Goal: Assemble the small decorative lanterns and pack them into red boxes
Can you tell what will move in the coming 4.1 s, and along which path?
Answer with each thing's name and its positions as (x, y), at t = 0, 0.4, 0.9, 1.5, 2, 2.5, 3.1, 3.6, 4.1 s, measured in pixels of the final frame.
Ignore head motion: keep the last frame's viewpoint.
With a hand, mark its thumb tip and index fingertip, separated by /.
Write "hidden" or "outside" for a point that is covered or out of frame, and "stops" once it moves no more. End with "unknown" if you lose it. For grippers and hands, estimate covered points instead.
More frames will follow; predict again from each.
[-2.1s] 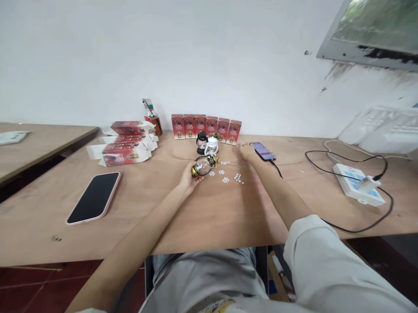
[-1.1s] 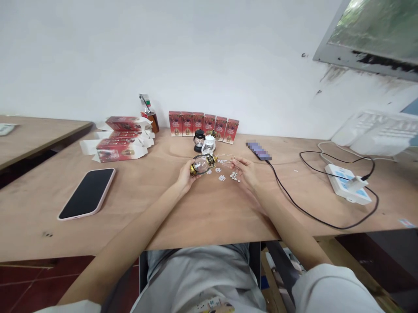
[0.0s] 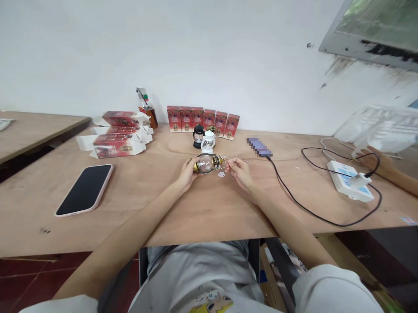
left hand: (200, 158)/(199, 160) (201, 158)/(201, 161) (211, 163)/(199, 151) (201, 157)/(194, 153) (204, 160)/(196, 155) stops
right hand: (229, 161)/(229, 165) (227, 162)/(229, 164) (225, 167)/(227, 166) (225, 165)/(229, 165) (226, 165)/(229, 166) (227, 167)/(228, 169) (228, 168)/(225, 171) stops

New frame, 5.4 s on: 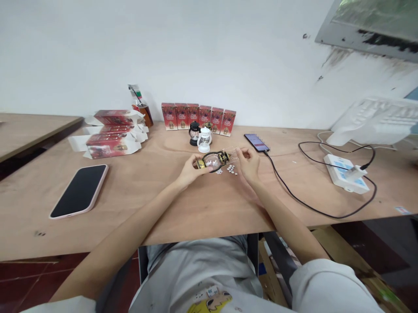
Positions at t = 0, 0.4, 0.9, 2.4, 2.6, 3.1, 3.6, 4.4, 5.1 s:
gold and black mini lantern: (212, 161) (209, 162) (217, 168) (221, 167) stops
red lantern box: (107, 148) (107, 148) (107, 148) (138, 146) (168, 150) (175, 157) (166, 175) (169, 169) (164, 169)
left hand: (212, 169)/(204, 160) (211, 174)/(204, 162) (218, 182)/(207, 170) (169, 153)/(168, 156) (186, 165)/(182, 169) (184, 169)/(179, 169) (191, 178)/(190, 162) (189, 179)/(192, 161) (192, 182)/(194, 167)
right hand: (238, 149)/(237, 156) (211, 178)/(213, 177) (210, 176)/(220, 150) (197, 189)/(190, 177) (189, 177)/(190, 159) (197, 168)/(194, 167) (197, 175)/(194, 168) (191, 177)/(189, 166) (196, 176)/(193, 164)

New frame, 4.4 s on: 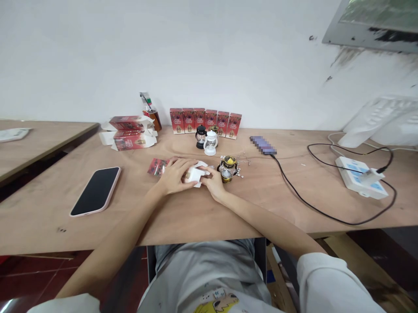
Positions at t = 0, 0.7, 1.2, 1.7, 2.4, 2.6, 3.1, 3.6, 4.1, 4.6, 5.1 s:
red lantern box: (178, 171) (173, 171) (172, 171) (173, 169) (170, 171) (171, 171) (172, 171) (176, 172) (178, 172) (186, 163) (180, 160)
left hand: (197, 181)/(199, 164) (199, 184)/(201, 169) (197, 179)/(198, 163) (195, 177)/(198, 162) (196, 175)/(193, 168) (195, 174)/(192, 169) (190, 174)/(192, 163) (194, 179)/(193, 173) (195, 181)/(194, 177) (195, 187)/(195, 173) (189, 167)/(172, 142)
right hand: (198, 179)/(196, 168) (203, 178)/(200, 166) (201, 170)/(200, 166) (202, 170)/(201, 168) (200, 173)/(201, 160) (200, 172)/(200, 162) (204, 169)/(202, 161) (198, 175)/(200, 169) (196, 177)/(201, 169) (194, 182)/(195, 162) (194, 190)/(182, 188)

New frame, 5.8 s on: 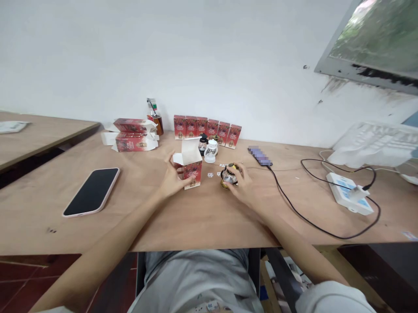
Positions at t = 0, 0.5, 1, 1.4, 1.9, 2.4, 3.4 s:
gold and black mini lantern: (229, 176) (203, 163) (202, 160) (202, 159) hidden hidden hidden
red lantern box: (191, 170) (196, 174) (201, 178) (202, 179) (202, 179) (203, 179) (200, 176)
right hand: (227, 181)/(226, 168) (208, 160)/(216, 135) unknown

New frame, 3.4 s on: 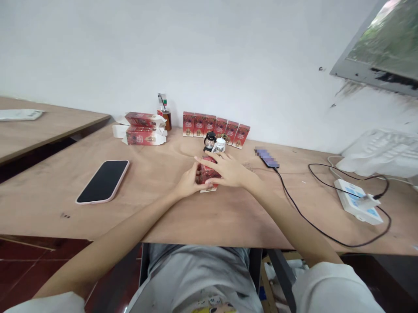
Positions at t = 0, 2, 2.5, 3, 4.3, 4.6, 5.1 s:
red lantern box: (208, 173) hidden (252, 137) stops
white mini lantern: (220, 146) (220, 146) (220, 146) (224, 153) (262, 161) (237, 157) (237, 158)
left hand: (212, 185)/(205, 160) (210, 189)/(211, 178) (211, 189)/(212, 176) (211, 187)/(213, 182) (228, 179)/(232, 180) (217, 176)/(221, 176) (214, 177)/(214, 177)

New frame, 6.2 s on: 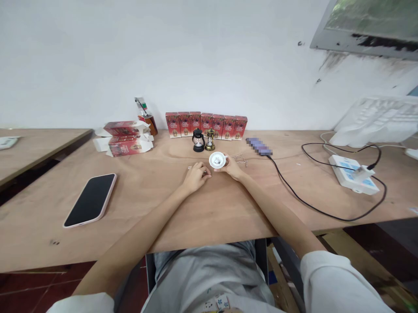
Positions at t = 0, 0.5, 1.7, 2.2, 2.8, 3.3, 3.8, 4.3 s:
left hand: (210, 175)/(209, 176) (210, 165)/(209, 164) (207, 169)/(212, 167) (205, 168)/(211, 167) (204, 164)/(203, 164) (205, 175)/(204, 174) (204, 170)/(203, 175) (202, 176)/(202, 176)

